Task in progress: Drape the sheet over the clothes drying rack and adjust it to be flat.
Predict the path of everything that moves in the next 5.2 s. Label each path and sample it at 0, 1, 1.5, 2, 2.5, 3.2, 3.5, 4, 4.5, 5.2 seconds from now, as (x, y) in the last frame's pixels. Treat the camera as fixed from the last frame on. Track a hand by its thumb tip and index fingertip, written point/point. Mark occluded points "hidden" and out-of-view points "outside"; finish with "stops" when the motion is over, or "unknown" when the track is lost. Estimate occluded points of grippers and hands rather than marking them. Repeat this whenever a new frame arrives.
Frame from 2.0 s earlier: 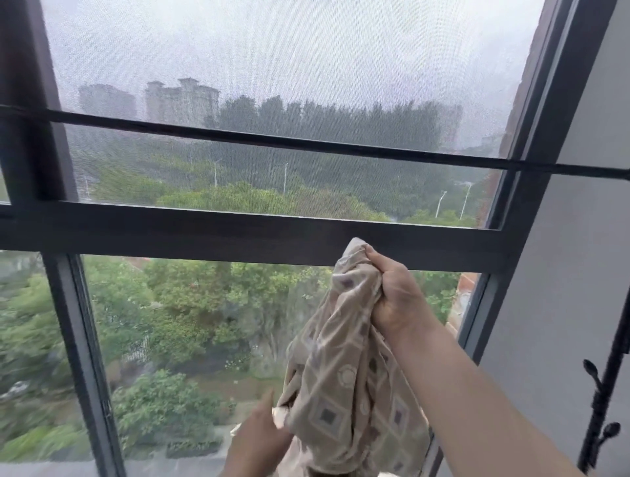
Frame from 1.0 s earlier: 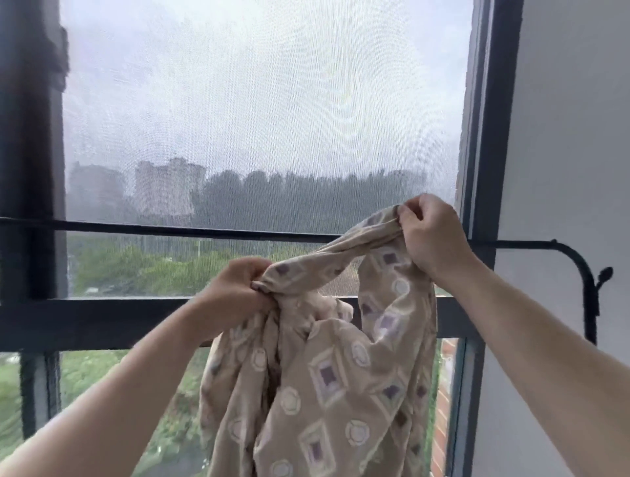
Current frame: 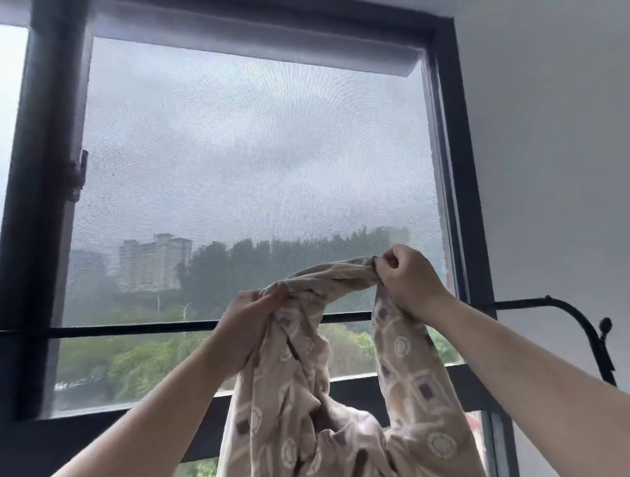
beige patterned sheet: (315, 408) (315, 354) (311, 381) (302, 382) (344, 356) (337, 336) (331, 340) (347, 355) (371, 365) (400, 350)
left hand: (299, 289)/(304, 305) (288, 290)/(277, 314) (278, 296)/(270, 312) (274, 296)/(266, 314) (284, 295)/(273, 313) (302, 303)/(303, 275) (298, 307)/(279, 324) (291, 331)/(282, 346) (369, 312)/(336, 326) (364, 305)/(322, 329)
right hand: (377, 257)/(380, 267) (341, 265)/(346, 270) (363, 387)/(356, 379) (329, 391)/(330, 392) (393, 332)/(384, 328) (336, 285)/(358, 285) (338, 301)/(352, 298) (351, 324)/(359, 332) (351, 311)/(363, 329) (458, 254)/(485, 253)

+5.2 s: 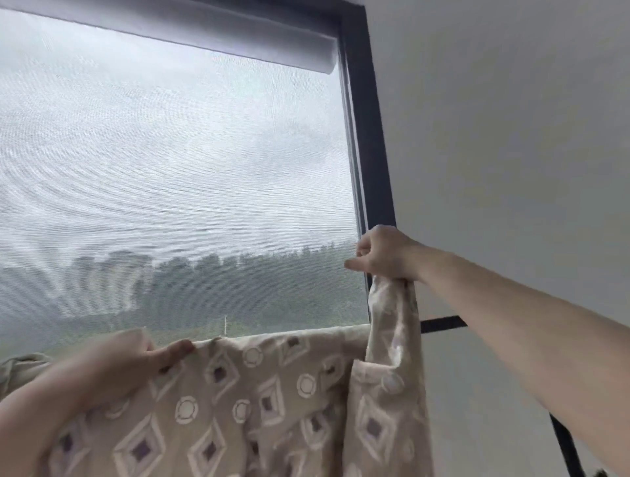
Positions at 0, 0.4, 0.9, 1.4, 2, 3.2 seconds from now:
beige patterned sheet: (246, 408) (271, 410) (259, 425) (267, 390) (263, 433) (316, 379)
left hand: (191, 344)/(140, 380) (189, 335)/(158, 367) (173, 337)/(149, 358) (153, 341)/(145, 342) (368, 348)/(347, 333) (343, 312)/(317, 343)
right hand: (347, 265)/(376, 263) (365, 337)/(386, 323) (369, 312)/(358, 319) (338, 276)/(336, 286) (346, 332)/(352, 342) (402, 313)/(407, 311)

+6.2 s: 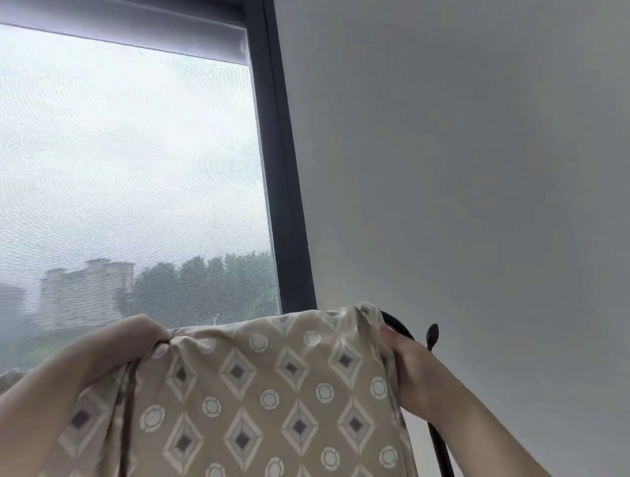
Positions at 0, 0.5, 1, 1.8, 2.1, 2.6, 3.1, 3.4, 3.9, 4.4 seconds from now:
beige patterned sheet: (236, 398) (237, 405) (230, 405) (230, 406) (212, 407) (184, 420) (180, 423) (203, 423) (204, 425) (207, 417)
left hand: (166, 337)/(156, 349) (164, 341)/(160, 352) (171, 339)/(162, 356) (190, 348)/(175, 363) (171, 334)/(157, 355) (146, 340)/(125, 364) (166, 366)/(149, 372) (197, 352)/(175, 378) (200, 354)/(177, 379) (192, 338)/(178, 362)
right hand: (370, 323)/(344, 330) (369, 317)/(379, 335) (360, 335)/(351, 339) (386, 305)/(392, 326) (345, 278)/(345, 286) (327, 299)/(319, 299) (333, 289)/(312, 292) (353, 293)/(339, 295) (359, 352)/(341, 358) (376, 333)/(365, 346)

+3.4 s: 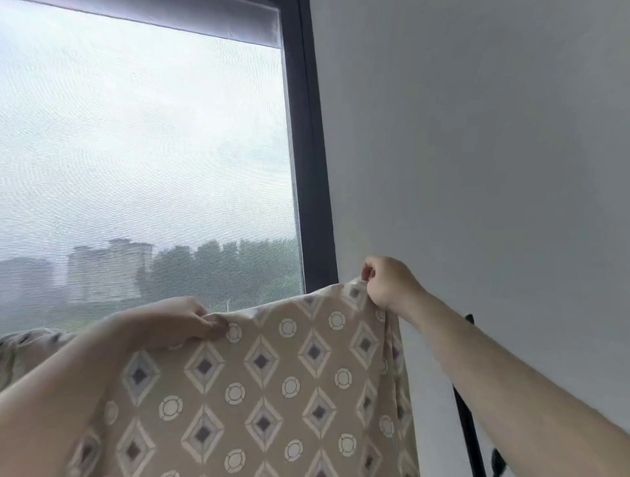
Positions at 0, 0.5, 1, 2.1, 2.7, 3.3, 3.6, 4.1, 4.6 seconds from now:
beige patterned sheet: (236, 393) (238, 395) (240, 388) (227, 401) (200, 404) (141, 421) (42, 441) outside outside
left hand: (231, 327)/(212, 350) (234, 329)/(213, 351) (226, 313)/(214, 335) (168, 347)/(161, 366) (175, 304)/(155, 322) (31, 324)/(15, 352) outside outside outside
right hand: (382, 280)/(367, 281) (387, 337)/(368, 343) (403, 321)/(392, 332) (381, 287)/(375, 293) (227, 314)/(263, 331) (91, 332)/(120, 333) (8, 335)/(56, 360) (9, 329)/(55, 364) outside/(3, 380)

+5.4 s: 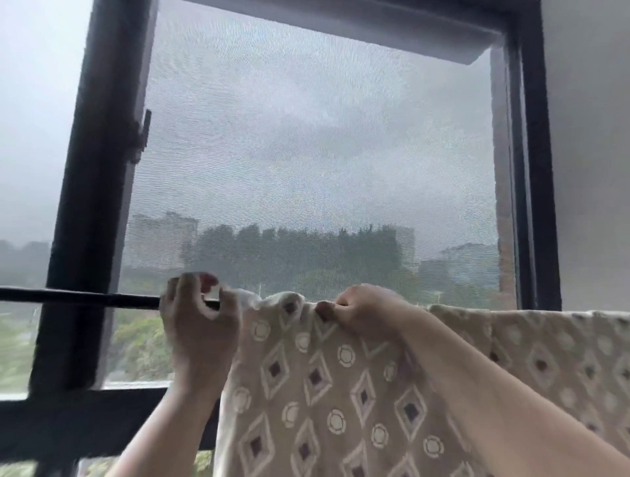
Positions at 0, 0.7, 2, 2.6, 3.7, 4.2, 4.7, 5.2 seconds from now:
beige patterned sheet: (423, 398) (383, 395) (378, 406) (355, 401) (346, 406) (354, 407) (347, 396) (418, 389)
left hand: (224, 286)/(217, 281) (223, 320)/(251, 326) (257, 345)/(263, 342) (192, 333)/(176, 334) (156, 275)/(144, 282) (156, 408)/(167, 416) (189, 226)/(197, 237) (212, 292)/(203, 306)
right hand: (315, 302)/(346, 329) (307, 300)/(339, 330) (307, 300)/(334, 329) (308, 300)/(335, 327) (307, 299)/(336, 330) (313, 298)/(330, 331) (312, 286)/(330, 320) (270, 370)/(301, 315)

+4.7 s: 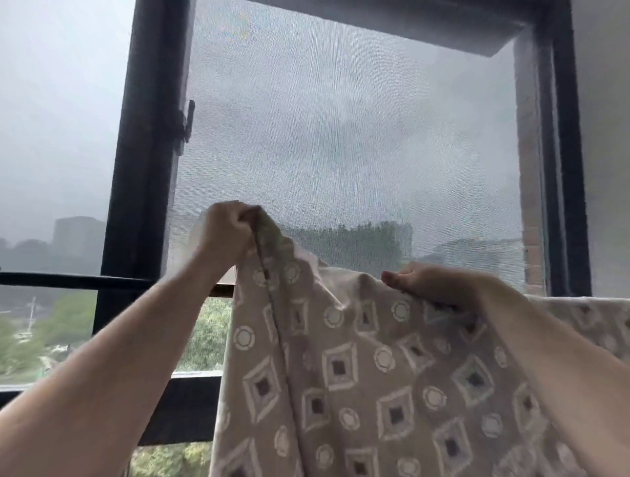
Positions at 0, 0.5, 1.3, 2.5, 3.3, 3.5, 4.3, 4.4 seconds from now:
beige patterned sheet: (423, 379) (491, 372) (467, 376) (437, 387) (431, 383) (460, 374) (490, 375) (489, 365)
left hand: (253, 216)/(261, 226) (266, 282)/(260, 296) (255, 285)/(255, 290) (262, 333)/(262, 360) (245, 292)/(245, 300) (252, 291)/(253, 299) (250, 286)/(251, 301) (252, 281)/(255, 296)
right hand: (377, 274)/(392, 308) (346, 355)/(367, 302) (380, 232)/(379, 241) (324, 280)/(349, 314) (370, 272)/(375, 271) (375, 342)/(385, 364) (421, 309)/(412, 329) (423, 264)/(417, 284)

